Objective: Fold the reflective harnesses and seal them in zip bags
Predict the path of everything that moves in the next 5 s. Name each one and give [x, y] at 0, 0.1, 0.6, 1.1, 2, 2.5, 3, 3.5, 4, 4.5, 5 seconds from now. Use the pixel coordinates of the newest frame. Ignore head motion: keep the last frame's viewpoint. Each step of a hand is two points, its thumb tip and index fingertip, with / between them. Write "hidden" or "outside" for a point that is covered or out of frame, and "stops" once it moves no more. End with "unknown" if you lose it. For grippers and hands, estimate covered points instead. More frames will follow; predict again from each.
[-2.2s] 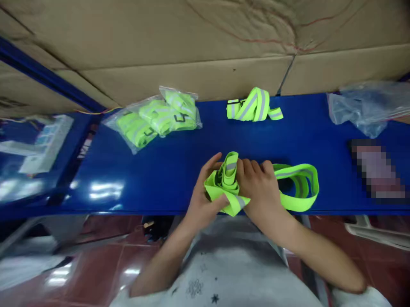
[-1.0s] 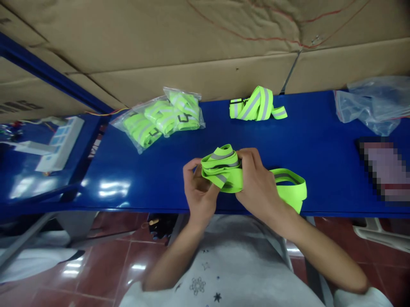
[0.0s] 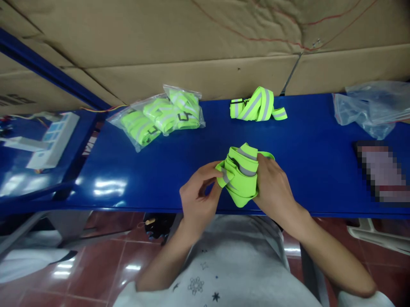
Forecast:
neon green reflective harness: [241, 174] [242, 173] [234, 168] [227, 174] [235, 184] [234, 173] [237, 148] [236, 162] [244, 166] [240, 160] [230, 144]
clear zip bag: [381, 99] [381, 99] [381, 99] [381, 99] [381, 99] [381, 99] [381, 99] [402, 88] [258, 127] [247, 126] [237, 123]
left hand: [225, 179]/[221, 175] [224, 183]/[230, 174] [255, 206]/[223, 157] [213, 175]/[219, 165] unknown
right hand: [253, 177]/[244, 161] [254, 176]/[247, 162] [244, 168]/[237, 155] [250, 161]/[240, 154] [225, 264]/[249, 149] [229, 189]/[242, 150] [246, 164]/[241, 134] [407, 84]/[406, 93] [253, 146]/[257, 136] [258, 136]/[253, 131] [235, 153]/[224, 147]

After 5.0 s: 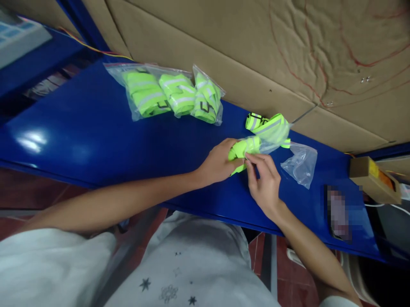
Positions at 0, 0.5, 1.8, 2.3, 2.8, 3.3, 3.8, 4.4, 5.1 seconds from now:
neon green reflective harness: [243, 153] [242, 147] [241, 145] [258, 148] [252, 150] [259, 153] [259, 154] [260, 166] [249, 163]
clear zip bag: [266, 138] [267, 133] [256, 132] [260, 134] [256, 138] [254, 142] [249, 145] [254, 162] [245, 161]
left hand: [245, 159]/[244, 146] [244, 150]/[247, 139] [244, 143]/[240, 148] [245, 148]/[249, 160] [242, 153]/[237, 165] [250, 158]/[247, 162] [248, 165]/[242, 162] [252, 184]/[263, 152] [251, 176]/[257, 148]
right hand: [251, 164]/[243, 154] [244, 168]/[239, 152] [227, 173]/[249, 144] [251, 158]/[267, 147] [237, 168]/[260, 144] [249, 162]/[266, 144] [249, 163]/[262, 143] [251, 162]/[262, 155] [242, 176]/[249, 146]

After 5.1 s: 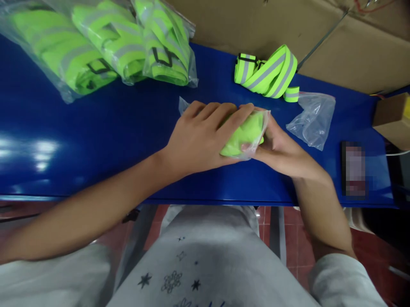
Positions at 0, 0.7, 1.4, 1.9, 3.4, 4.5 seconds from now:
neon green reflective harness: [243, 134] [228, 116] [225, 139] [221, 133] [238, 161] [236, 157]
clear zip bag: [237, 132] [229, 114] [226, 137] [221, 133] [238, 154] [236, 150]
left hand: [249, 151]/[253, 109] [247, 163]/[236, 75] [255, 136]/[241, 126] [246, 109]/[230, 107] [237, 128]/[245, 120] [234, 109]/[219, 116]
right hand: [235, 154]/[241, 108] [254, 132]/[255, 105] [234, 169]/[229, 152] [236, 165]/[234, 162] [273, 143]/[276, 131] [277, 127]/[278, 132]

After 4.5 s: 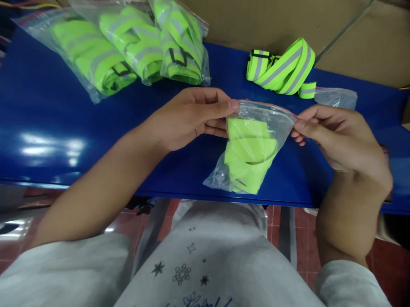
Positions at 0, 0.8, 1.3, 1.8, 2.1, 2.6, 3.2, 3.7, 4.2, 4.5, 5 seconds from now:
neon green reflective harness: [249, 153] [242, 143] [243, 155] [243, 160] [244, 164] [245, 166] [247, 168] [247, 171] [248, 171] [248, 172] [243, 171]
clear zip bag: [249, 147] [244, 135] [243, 149] [242, 155] [242, 159] [241, 162] [241, 165] [241, 167] [243, 168] [242, 171] [237, 171]
left hand: [249, 104]/[232, 113] [237, 89]/[235, 95] [253, 121]/[246, 119] [253, 126]/[247, 125] [253, 129]/[251, 126] [251, 131]/[247, 130] [253, 129]/[250, 132] [253, 135]/[253, 138] [251, 129]/[252, 131] [251, 135]/[247, 137] [253, 135]/[248, 135]
right hand: [291, 123]/[292, 129] [285, 123]/[290, 124] [272, 130]/[283, 136] [272, 130]/[273, 137] [265, 136]/[267, 140] [256, 137]/[258, 139] [259, 136]/[258, 137] [257, 139]/[257, 139] [256, 137]/[255, 140] [252, 140]/[253, 140] [251, 139]/[250, 139]

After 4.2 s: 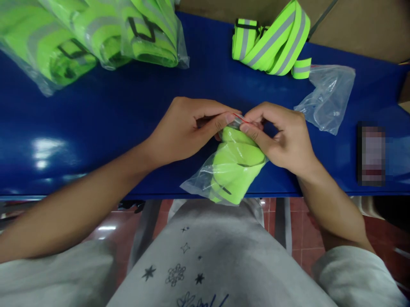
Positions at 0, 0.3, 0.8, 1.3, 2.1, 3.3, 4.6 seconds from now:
neon green reflective harness: [236, 165] [236, 167] [230, 167] [226, 143] outside outside outside
clear zip bag: [230, 163] [230, 165] [224, 167] [220, 137] outside outside outside
clear zip bag: [329, 97] [329, 97] [329, 97] [329, 97] [329, 97] [298, 90] [282, 93]
left hand: [236, 116]/[239, 119] [236, 124]/[232, 126] [239, 124]/[234, 124] [235, 99]/[233, 70] unknown
right hand: [243, 126]/[243, 129] [239, 129]/[239, 130] [237, 128]/[237, 129] [261, 111]/[257, 113] [297, 83]/[308, 57] [311, 94]/[304, 92] unknown

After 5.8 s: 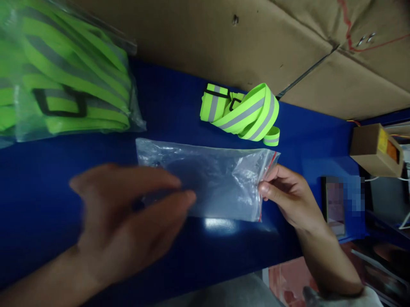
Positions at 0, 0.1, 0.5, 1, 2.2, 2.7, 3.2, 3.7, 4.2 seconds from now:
clear zip bag: [208, 180] [190, 195] [160, 188] [111, 179] stops
neon green reflective harness: [242, 113] [242, 113] [242, 113] [243, 117] [241, 189] [240, 187] [234, 177] [240, 190] [240, 205]
right hand: [256, 188]/[261, 190] [247, 206]/[253, 204] [242, 195]/[232, 187] [254, 134]/[268, 121] [252, 187]/[243, 163] [285, 159]/[282, 139] [237, 207]/[219, 176] [275, 157]/[280, 131] [269, 188]/[275, 155]

